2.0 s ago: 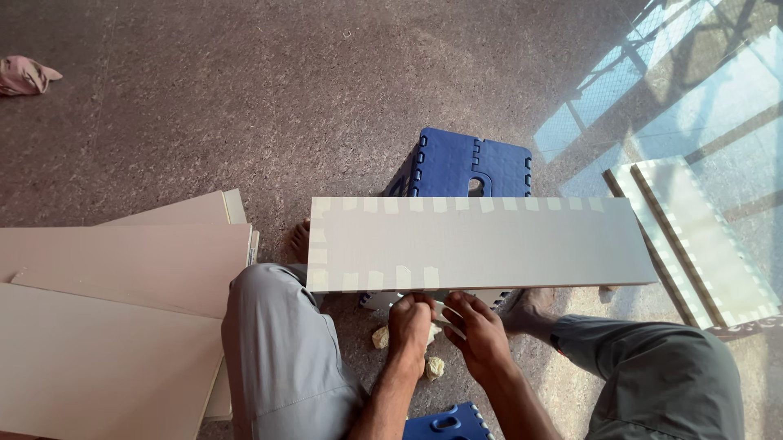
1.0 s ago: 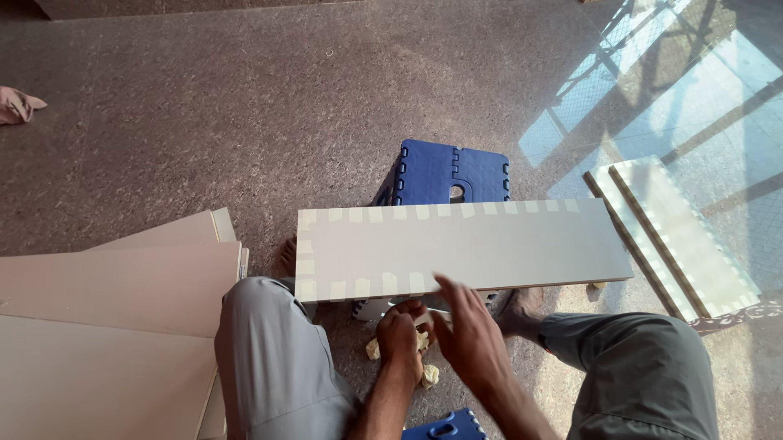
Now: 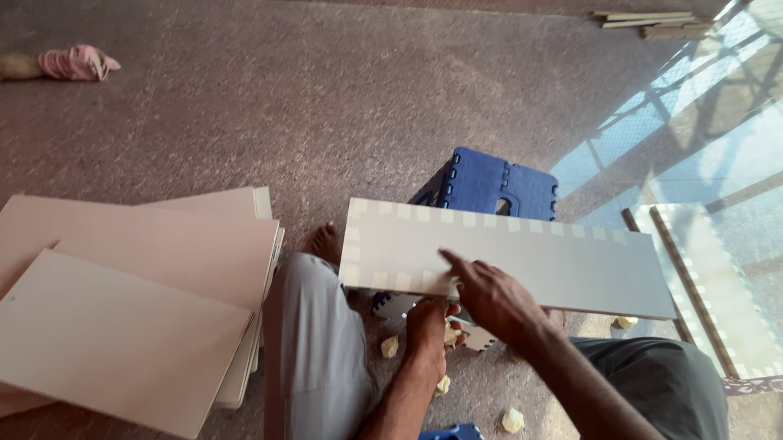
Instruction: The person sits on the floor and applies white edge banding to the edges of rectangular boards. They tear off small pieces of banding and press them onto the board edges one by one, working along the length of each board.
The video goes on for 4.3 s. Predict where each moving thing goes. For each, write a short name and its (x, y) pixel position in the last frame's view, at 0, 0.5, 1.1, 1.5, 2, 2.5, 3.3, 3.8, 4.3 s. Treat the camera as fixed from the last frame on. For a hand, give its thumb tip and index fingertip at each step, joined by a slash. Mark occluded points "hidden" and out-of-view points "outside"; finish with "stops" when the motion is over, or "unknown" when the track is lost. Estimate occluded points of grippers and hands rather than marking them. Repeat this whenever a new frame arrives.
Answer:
crumpled wad of masking tape: (450, 332) (442, 325) hidden hidden hidden (426, 345) (418, 339) (407, 328) (403, 340)
left hand: (445, 303)/(453, 301) (430, 295)/(442, 310) (448, 308)/(445, 308) (442, 305)/(450, 302) (452, 325)/(464, 323) (412, 331)/(422, 326) (408, 314)/(418, 307) (405, 305)/(416, 313) (401, 312)/(407, 318)
right hand: (454, 298)/(445, 251) (457, 300)/(460, 280) (463, 334)/(467, 319) (454, 306)/(469, 252) (469, 316)/(477, 289) (459, 312)/(469, 280) (439, 292)/(442, 262) (437, 311)/(439, 303) (429, 364)/(429, 356)

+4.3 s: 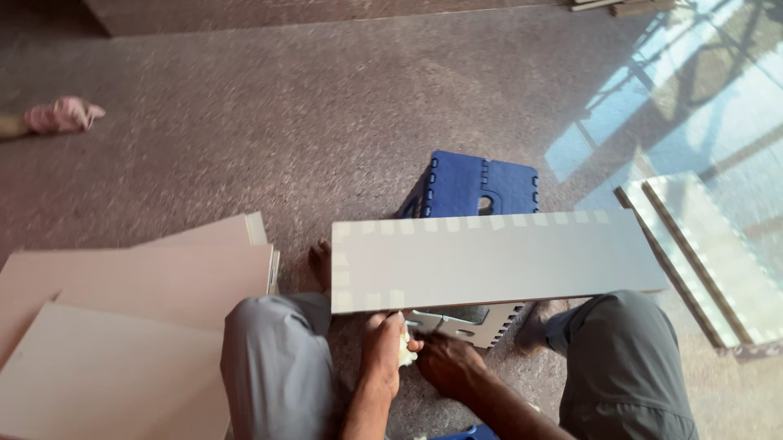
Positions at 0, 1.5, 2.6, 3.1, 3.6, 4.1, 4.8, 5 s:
long white board with taped edges: (492, 259) (486, 270) (484, 248) (470, 246) (467, 246) (459, 244) (474, 243) (474, 243)
crumpled wad of masking tape: (405, 350) (421, 347) (407, 348) (422, 347) (420, 343) (409, 339) (483, 377) (524, 388)
left hand: (400, 322)/(407, 327) (415, 349)/(416, 338) (398, 329)/(408, 324) (413, 324)/(424, 318) (414, 322)/(420, 315) (404, 318)/(410, 315) (483, 357)/(495, 344) (516, 379)/(535, 366)
right hand: (436, 370)/(434, 362) (505, 325)/(493, 322) (516, 337)/(515, 329) (530, 320)/(528, 316) (539, 326)/(541, 324) (492, 329)/(473, 338) (485, 399)/(492, 382) (528, 394)/(525, 369)

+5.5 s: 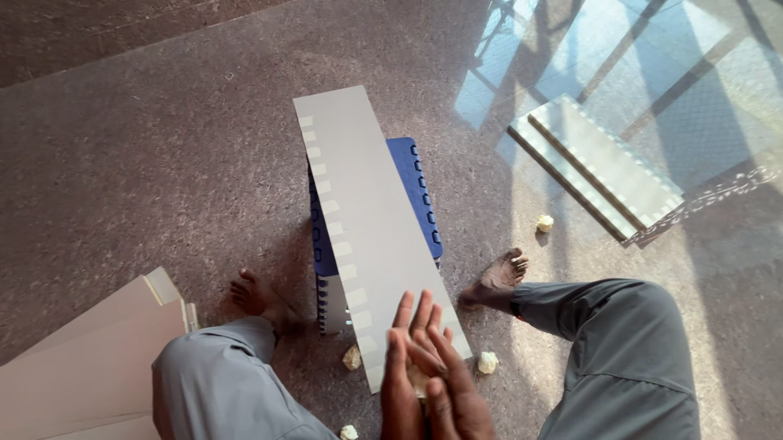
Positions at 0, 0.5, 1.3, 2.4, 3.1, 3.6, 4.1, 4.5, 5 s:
crumpled wad of masking tape: (418, 379) (461, 419) (451, 408) (414, 413) (426, 409) (431, 404) (428, 400) (431, 398) (438, 401)
left hand: (407, 336)/(417, 304) (442, 369)/(458, 380) (434, 355)/(450, 361) (412, 361)/(422, 367) (414, 369)/(429, 369) (417, 360)/(430, 364) (417, 355)/(431, 368) (424, 352)/(434, 362) (446, 359)/(461, 377)
right hand: (439, 375)/(433, 335) (448, 332)/(445, 314) (451, 329)/(445, 318) (430, 336)/(429, 346) (452, 383)/(444, 368) (447, 367)/(441, 356) (444, 353)/(449, 346) (435, 347)/(423, 358) (448, 403)/(449, 395)

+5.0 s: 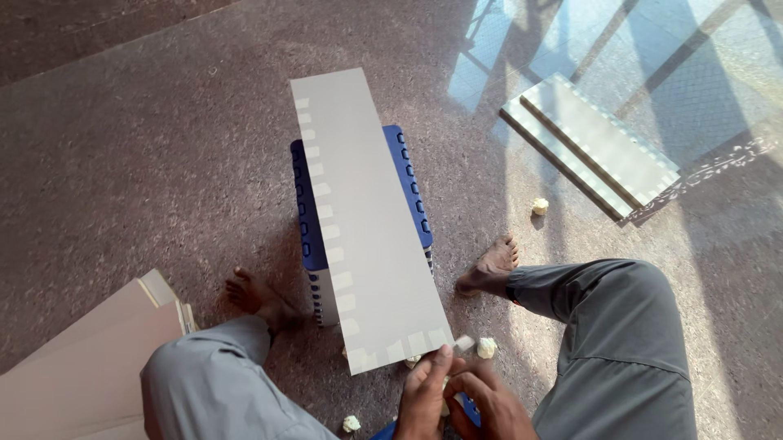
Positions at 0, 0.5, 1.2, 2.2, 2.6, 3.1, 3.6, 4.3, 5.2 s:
long white board with taped edges: (365, 220) (365, 220) (366, 209) (369, 200) (370, 198) (374, 198) stops
crumpled wad of masking tape: (437, 390) (445, 393) (430, 377) (442, 362) (438, 371) (434, 382) (441, 378) (435, 351) (420, 376)
left hand: (443, 348)/(458, 365) (436, 359)/(445, 361) (412, 333)/(442, 351) (434, 318)/(448, 349) (444, 327)/(437, 339) (429, 372)/(416, 347) (433, 348)/(445, 349) (429, 341)/(426, 342) (404, 335)/(418, 364)
right hand: (446, 392)/(447, 384) (460, 343)/(468, 316) (436, 336)/(440, 303) (470, 347)/(473, 342) (467, 348)/(467, 330) (437, 326)/(440, 279) (440, 318)/(431, 286) (444, 354)/(435, 323) (420, 329)/(413, 291)

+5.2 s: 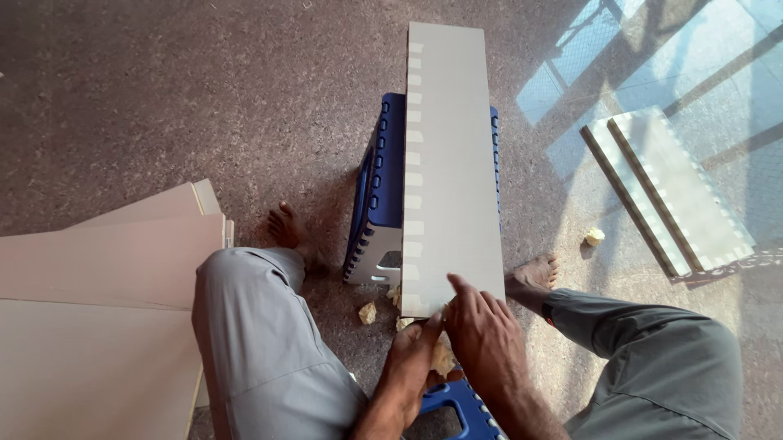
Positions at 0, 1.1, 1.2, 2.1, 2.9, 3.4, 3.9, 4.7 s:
crumpled wad of masking tape: (442, 358) (446, 353) (445, 344) (421, 348) (453, 375) (429, 349) (419, 343) hidden
left hand: (437, 315)/(442, 346) (449, 329)/(419, 326) (449, 320)/(442, 311) (415, 331)/(425, 313) (454, 347)/(458, 345) (422, 319)/(432, 318) (420, 328)/(420, 309) (434, 312)/(435, 308)
right hand: (454, 313)/(460, 275) (463, 356)/(464, 339) (453, 341)/(457, 317) (455, 318)/(460, 286) (465, 366)/(466, 352) (456, 329)/(452, 316) (454, 321)/(445, 307) (435, 299)/(432, 299)

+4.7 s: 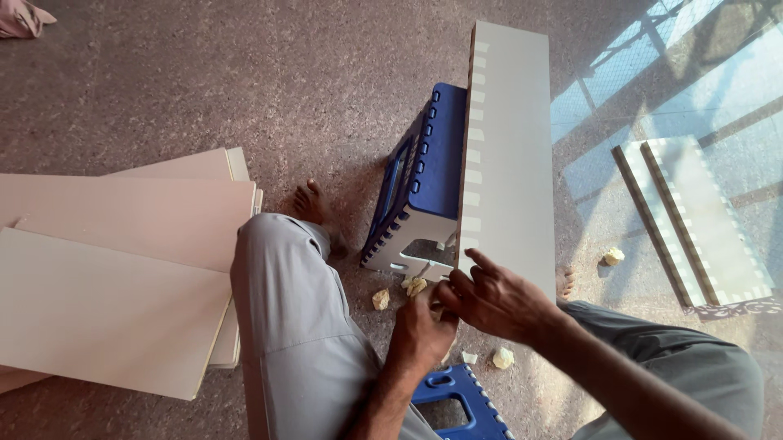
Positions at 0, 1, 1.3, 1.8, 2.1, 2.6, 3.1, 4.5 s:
long white board with taped edges: (508, 167) (510, 167) (509, 171) (510, 171) (510, 170) (510, 170) (501, 182) (455, 178)
crumpled wad of masking tape: hidden (445, 325) (449, 348) (441, 350) (433, 355) (439, 344) (403, 321) (358, 216)
left hand: (457, 303)/(457, 300) (441, 305)/(456, 301) (446, 322)/(454, 319) (440, 322)/(450, 317) (436, 324)/(440, 323) (440, 323)/(445, 310) (402, 297)/(411, 287) (371, 173)/(371, 188)
right hand: (459, 291)/(456, 290) (463, 313)/(478, 268) (461, 302)/(470, 276) (466, 310)/(471, 279) (462, 314)/(468, 305) (465, 347)/(462, 340) (490, 315)/(476, 317) (594, 267)/(611, 244)

